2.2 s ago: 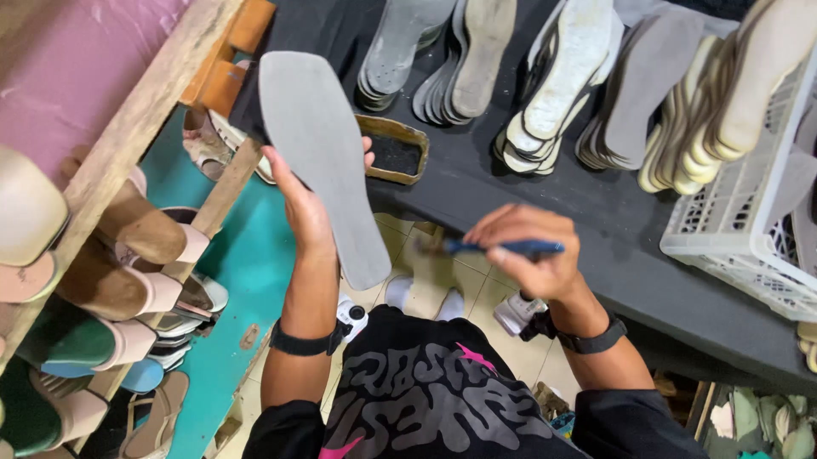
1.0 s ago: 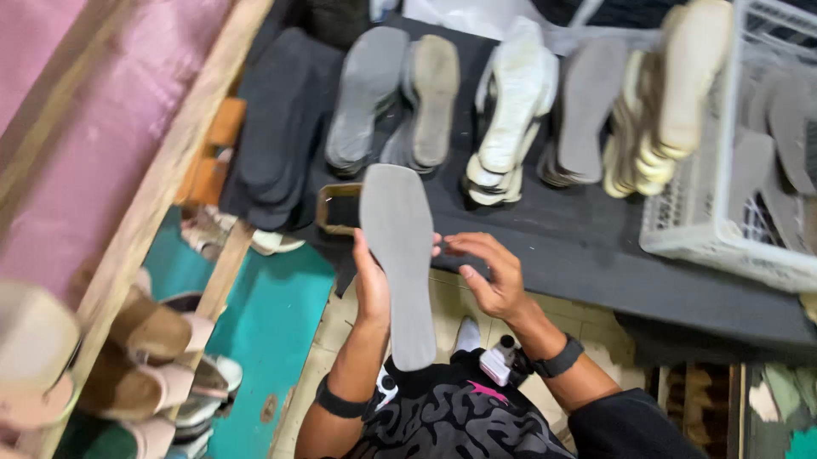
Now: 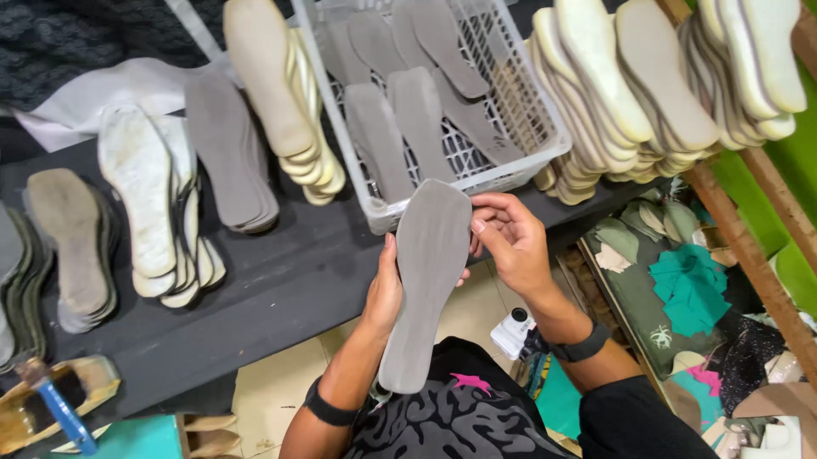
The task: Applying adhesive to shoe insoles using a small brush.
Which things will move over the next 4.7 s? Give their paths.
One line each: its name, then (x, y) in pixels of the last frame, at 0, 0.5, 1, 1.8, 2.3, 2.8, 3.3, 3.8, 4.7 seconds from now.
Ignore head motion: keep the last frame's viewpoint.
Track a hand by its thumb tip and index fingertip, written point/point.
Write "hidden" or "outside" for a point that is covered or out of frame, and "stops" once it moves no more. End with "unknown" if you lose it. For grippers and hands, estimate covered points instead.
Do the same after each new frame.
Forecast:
grey foam insole: (425, 280) (477, 171) (410, 12) (371, 77) (361, 76) (363, 80) (363, 81) (362, 78) (299, 56)
left hand: (387, 236)/(448, 235) (369, 208)/(426, 208) (280, 252)/(313, 241) (332, 88)/(339, 77) (373, 51)/(380, 51) (422, 111)/(420, 123) (421, 113)/(417, 127) (421, 100)/(419, 112) (134, 292)/(153, 274)
right hand: (476, 226)/(473, 202) (525, 96)/(516, 72) outside (376, 26)/(374, 25) (375, 45)/(369, 30) (375, 47)/(371, 37) (377, 52)/(372, 43) (377, 40)/(374, 36) (423, 128)/(409, 115)

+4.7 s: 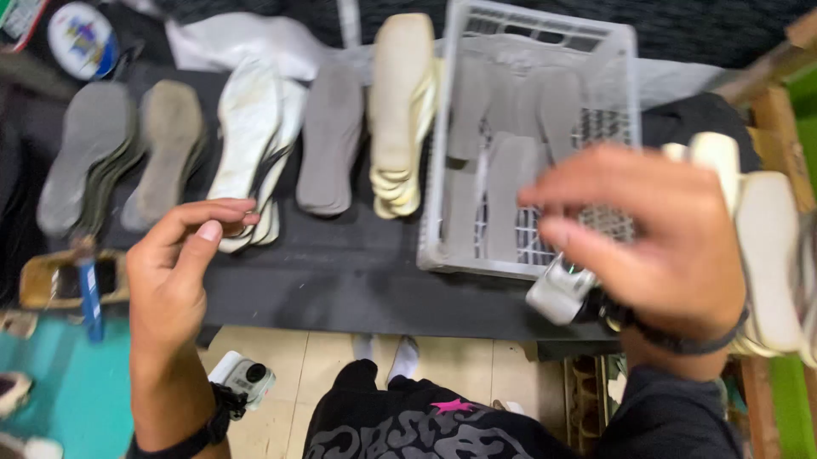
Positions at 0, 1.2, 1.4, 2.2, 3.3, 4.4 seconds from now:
blue-handled glue brush: (89, 288) (89, 288) (89, 288) (89, 288) (153, 250) (120, 259)
grey foam insole: (329, 136) (329, 136) (329, 136) (319, 118) (38, 284) (6, 342)
left hand: (214, 228)/(235, 219) (64, 335)/(58, 328) (91, 329)/(80, 330) (87, 324)/(101, 308) (37, 327)/(80, 320) outside/(10, 362)
right hand: (546, 221)/(539, 203) (207, 208)/(215, 192) (272, 179)/(289, 161) (291, 184)/(324, 175) (82, 325)/(32, 302) (9, 301)/outside

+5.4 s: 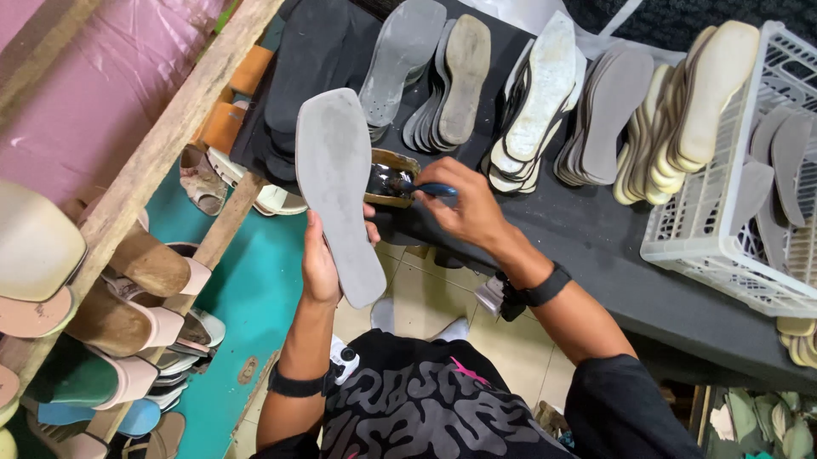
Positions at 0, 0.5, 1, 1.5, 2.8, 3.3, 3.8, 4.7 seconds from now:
blue-handled glue brush: (424, 189) (421, 194) (442, 199) (520, 175) (562, 237) (549, 267) (566, 284) (679, 285)
grey foam insole: (340, 194) (338, 197) (365, 191) (385, 190) (474, 212) (487, 208) (496, 195) (501, 147)
left hand: (307, 212)/(356, 198) (301, 207)/(354, 183) (318, 194)/(378, 174) (344, 188)/(398, 176) (449, 201)/(474, 189) (459, 191)/(486, 178) (467, 175)/(493, 166) (465, 140)/(501, 127)
right hand: (425, 190)/(427, 179) (423, 202)/(420, 187) (441, 205)/(441, 192) (513, 183)/(513, 172) (535, 250)/(541, 238) (521, 280)/(531, 268) (532, 300)/(542, 289) (639, 304)/(639, 293)

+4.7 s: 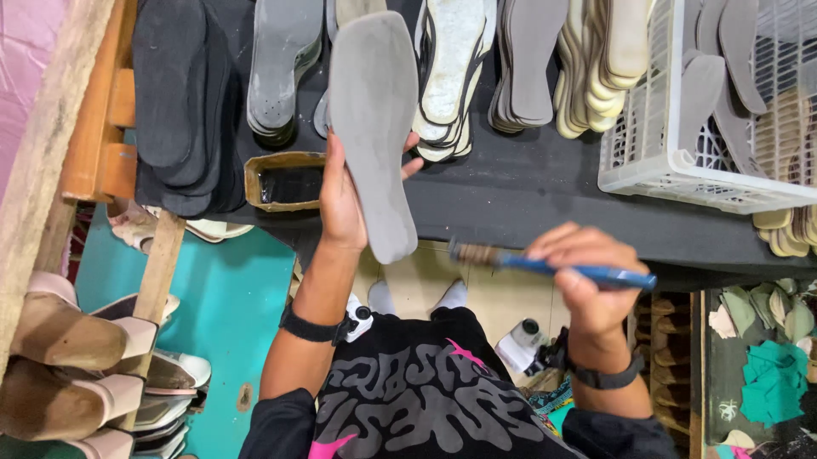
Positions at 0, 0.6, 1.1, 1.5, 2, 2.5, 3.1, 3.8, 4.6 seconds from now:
blue-handled glue brush: (551, 265) (495, 132) (423, 180) (475, 151) (407, 184) (429, 168) (397, 235) (404, 291) (422, 339)
grey foam insole: (375, 134) (405, 179) (394, 173) (386, 174) (383, 170) (389, 184) (382, 189) (370, 201) (344, 178)
left hand: (327, 140)/(372, 109) (367, 175)/(417, 158) (355, 169)/(402, 160) (338, 168)/(397, 155) (335, 171)/(389, 157) (350, 168)/(405, 166) (309, 178)/(391, 183) (311, 179)/(391, 162) (286, 170)/(352, 134)
right hand: (550, 273)/(546, 262) (496, 131)/(499, 122) (424, 186)/(426, 177) (471, 155)/(476, 148) (410, 184)/(414, 176) (428, 175)/(429, 166) (395, 248)/(391, 239) (408, 308)/(398, 298) (429, 361)/(416, 346)

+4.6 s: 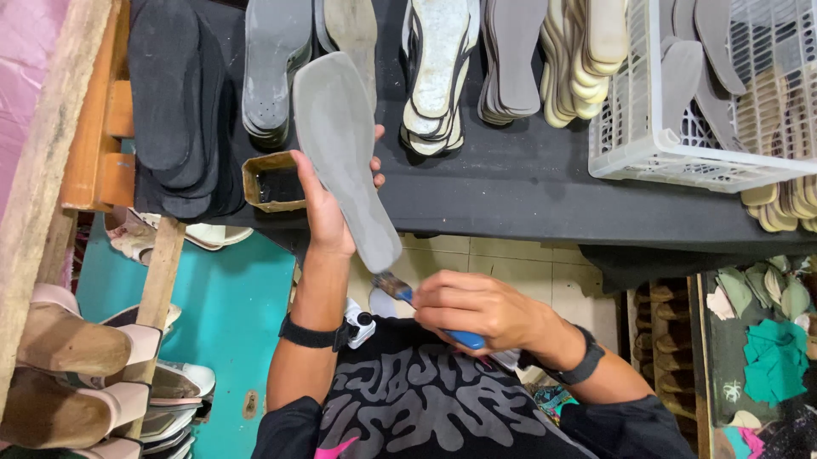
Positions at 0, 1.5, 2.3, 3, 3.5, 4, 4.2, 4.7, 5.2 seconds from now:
blue-handled glue brush: (428, 309) (450, 297) (500, 231) (471, 270) (447, 269) (449, 262) (481, 255) (483, 239) (437, 261)
grey foam insole: (345, 159) (352, 144) (356, 142) (337, 136) (316, 136) (310, 133) (309, 132) (338, 136) (374, 150)
left hand: (288, 150)/(351, 116) (293, 127)/(370, 102) (298, 137)/(365, 98) (284, 145)/(335, 95) (270, 151)/(318, 94) (263, 157)/(309, 93) (261, 156)/(304, 92) (285, 145)/(334, 97) (324, 133)/(393, 113)
right hand: (435, 330)/(421, 314) (459, 313)/(450, 303) (503, 227)/(499, 223) (462, 275)/(462, 270) (443, 279)/(439, 270) (445, 265)/(444, 258) (468, 258)/(471, 251) (472, 250)/(474, 242) (439, 285)/(431, 268)

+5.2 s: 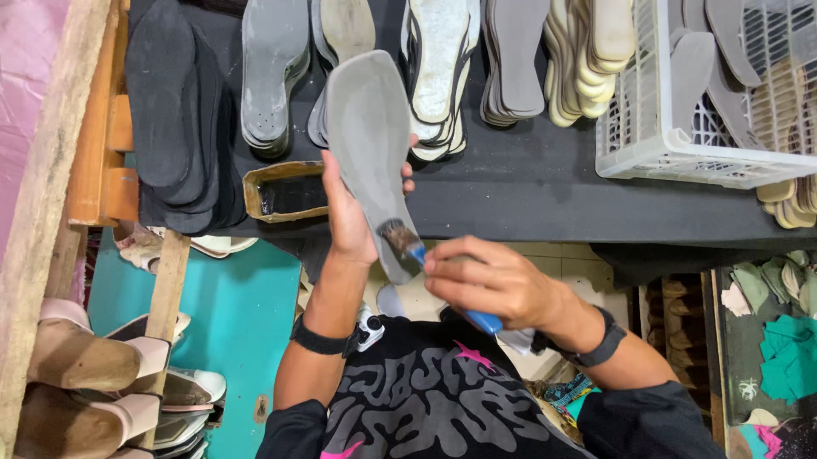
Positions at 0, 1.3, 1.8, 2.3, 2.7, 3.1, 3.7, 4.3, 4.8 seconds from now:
blue-handled glue brush: (439, 275) (535, 256) (656, 293) outside (755, 251) (805, 212) (765, 216) (757, 216) (763, 234)
grey foam insole: (371, 163) (445, 178) (542, 178) (623, 215) (616, 220) (624, 230) (607, 230) (604, 235) (596, 225)
left hand: (320, 150)/(388, 124) (396, 153)/(466, 138) (501, 155)/(560, 139) (591, 187)/(636, 193) (591, 198)/(627, 204) (599, 207)/(630, 213) (581, 209)/(612, 213) (578, 209)/(608, 211) (567, 198)/(604, 206)
right hand: (443, 298)/(432, 284) (526, 272)/(529, 263) (651, 301)/(655, 296) (815, 225)/outside (746, 253)/(765, 247) (789, 217)/(810, 213) (749, 221)/(771, 218) (735, 231)/(761, 223) (748, 245)/(764, 237)

